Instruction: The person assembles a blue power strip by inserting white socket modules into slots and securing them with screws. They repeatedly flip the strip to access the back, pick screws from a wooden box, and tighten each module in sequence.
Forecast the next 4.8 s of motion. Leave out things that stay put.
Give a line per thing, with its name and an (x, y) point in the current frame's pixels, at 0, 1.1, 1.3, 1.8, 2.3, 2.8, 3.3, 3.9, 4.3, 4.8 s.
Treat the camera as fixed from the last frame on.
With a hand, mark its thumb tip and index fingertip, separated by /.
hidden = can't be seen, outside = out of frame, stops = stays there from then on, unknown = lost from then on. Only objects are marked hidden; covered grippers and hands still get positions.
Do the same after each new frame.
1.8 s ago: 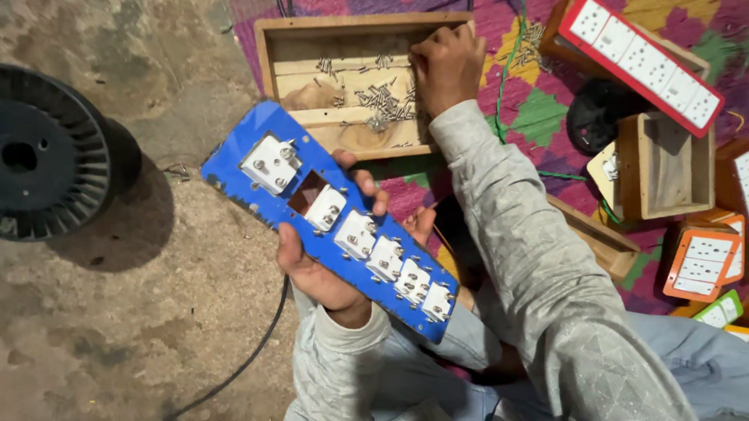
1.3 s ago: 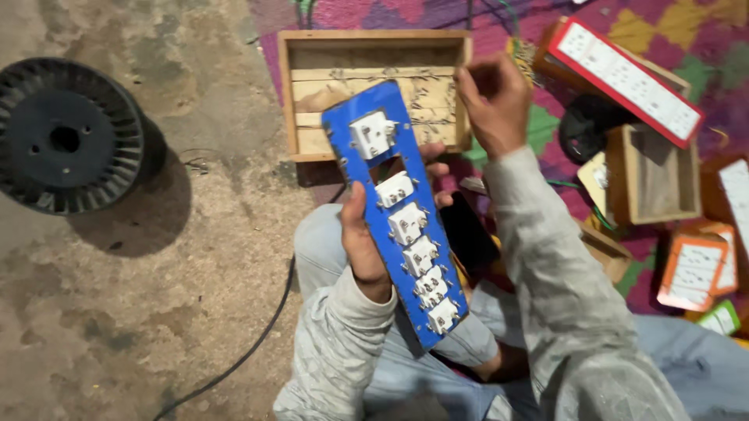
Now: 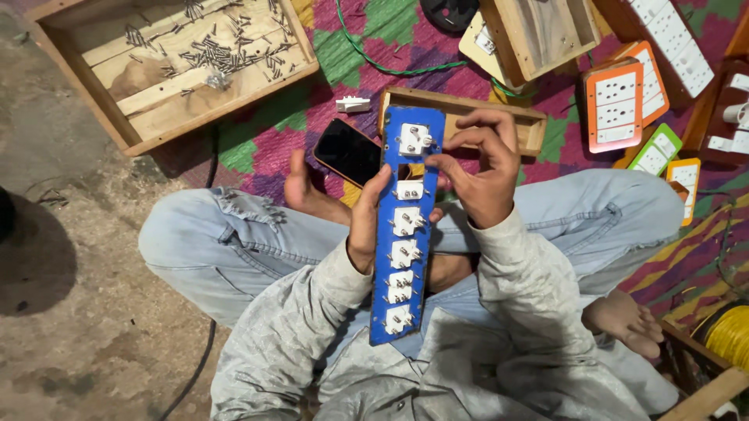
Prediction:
blue power strip panel with white sockets: (406, 225) (401, 223) (401, 223) (400, 222) (401, 209) (386, 210) (355, 203) (348, 194) (352, 197) (362, 203)
left hand: (384, 165)/(431, 165) (373, 164)/(421, 160) (371, 163)/(422, 161) (370, 164)/(417, 158) (411, 166)/(376, 128) (369, 154)/(348, 137) (334, 142)/(321, 127) (331, 138)/(320, 123) (337, 137)/(322, 122) (341, 140)/(331, 129)
right hand: (429, 156)/(444, 137) (425, 164)/(434, 137) (426, 164)/(436, 147) (428, 160)/(430, 130) (434, 165)/(432, 124) (404, 174)/(409, 143) outside outside outside (366, 134)/(366, 122)

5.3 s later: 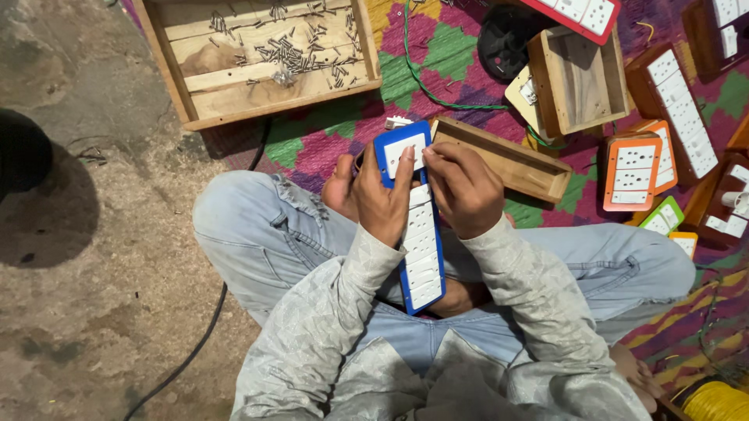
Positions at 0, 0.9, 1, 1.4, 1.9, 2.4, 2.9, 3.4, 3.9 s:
blue power strip panel with white sockets: (417, 219) (419, 221) (424, 218) (430, 211) (411, 218) (437, 258) (441, 255) (432, 250) (434, 243)
left hand: (409, 155)/(392, 143) (403, 153)/(392, 143) (402, 148)/(388, 136) (455, 181)/(419, 136) (413, 166)/(405, 135) (429, 179)/(430, 166) (434, 180)/(426, 162) (426, 171)/(426, 153) (427, 172)/(425, 159)
right hand: (429, 166)/(429, 154) (431, 180)/(434, 150) (435, 178)/(442, 149) (443, 170)/(446, 153) (448, 151)/(434, 131) (333, 49)/(325, 41) (280, 64)/(277, 58) (289, 76)/(284, 68) outside

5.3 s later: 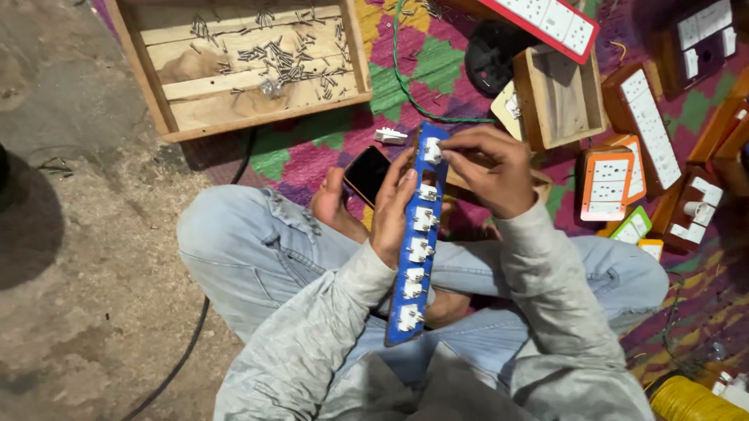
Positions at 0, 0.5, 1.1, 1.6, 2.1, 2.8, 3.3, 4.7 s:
left hand: (411, 174)/(416, 150) (422, 178)/(424, 151) (423, 179)/(425, 153) (423, 181)/(425, 155) (426, 181)/(428, 156) (422, 182)/(423, 157) (431, 187)/(432, 160) (432, 187)/(432, 161)
right hand: (446, 154)/(446, 140) (446, 160)/(447, 146) (443, 158)/(447, 148) (443, 159)/(448, 151) (446, 162)/(448, 151) (440, 163)/(444, 155) (448, 150)/(464, 130) (455, 145)/(444, 134)

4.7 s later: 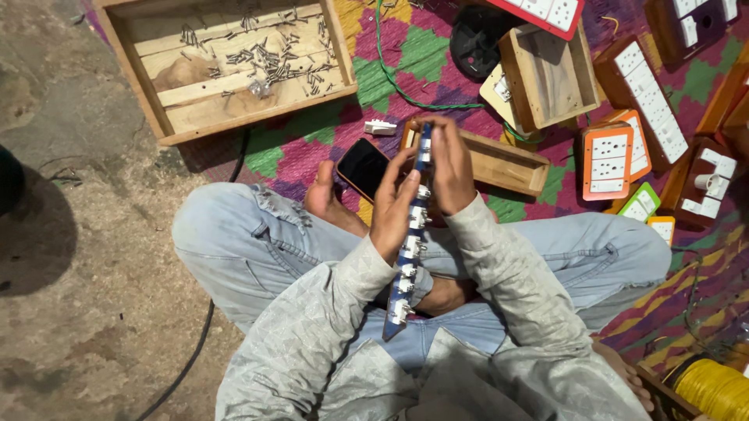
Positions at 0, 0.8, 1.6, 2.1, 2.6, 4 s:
blue power strip panel with white sockets: (413, 232) (412, 229) (412, 230) (396, 215) (425, 204) (328, 149)
left hand: (415, 174)/(416, 150) (413, 171)/(415, 147) (415, 173)/(416, 148) (381, 156)/(372, 130) (382, 158)/(381, 137) (217, 210)/(255, 172)
right hand: (434, 131)/(423, 121) (429, 139)/(423, 116) (434, 141)/(428, 120) (435, 177)/(433, 134) (466, 231)/(451, 188) (394, 146)/(390, 117)

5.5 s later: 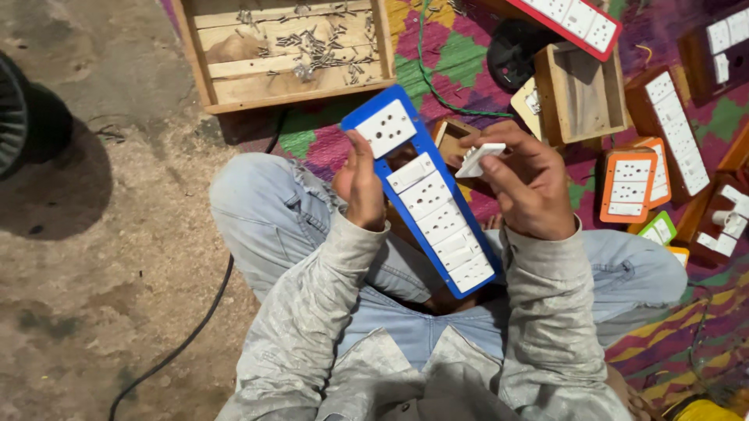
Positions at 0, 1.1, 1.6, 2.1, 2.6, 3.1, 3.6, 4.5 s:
blue power strip panel with white sockets: (424, 196) (430, 214) (439, 218) (439, 217) (442, 224) (447, 226) (454, 220) (449, 224)
white switch module: (480, 159) (429, 174) (448, 175) (459, 179) (469, 187) (470, 189) (478, 185) (472, 188)
left hand: (351, 136)/(375, 126) (402, 154)/(421, 162) (444, 177)/(430, 171) (465, 185)/(445, 161) (475, 192)/(457, 179) (477, 194)/(461, 178) (484, 190)/(466, 177) (482, 193)/(466, 173)
right hand: (480, 161)/(476, 142) (431, 176)/(473, 127) (459, 181)/(465, 136) (470, 187)/(482, 150) (474, 70)/(470, 64) (465, 15)/(467, 9) unknown

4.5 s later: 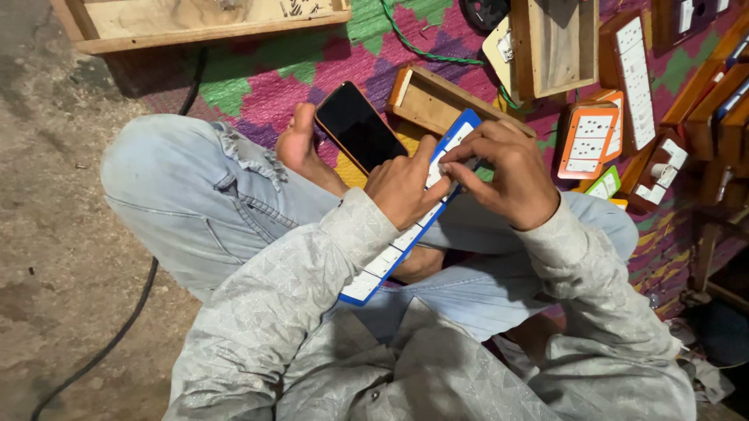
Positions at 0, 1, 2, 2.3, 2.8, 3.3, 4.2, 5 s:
blue power strip panel with white sockets: (412, 210) (432, 174) (290, 113) (294, 106) (285, 125) (252, 115) (236, 99) (341, 136)
white switch module: (438, 172) hidden (272, 30) (288, 27) (258, 34) (208, 45) (192, 42) (342, 56)
left hand: (448, 177)/(431, 153) (450, 216)/(438, 149) (274, 82)/(274, 39) (303, 93)/(268, 35) (283, 90)/(243, 40) (229, 91)/(216, 52) (216, 91)/(201, 47) (299, 92)/(343, 87)
right hand: (451, 172)/(450, 161) (448, 149)/(457, 117) outside outside outside outside outside (390, 72)/(396, 46)

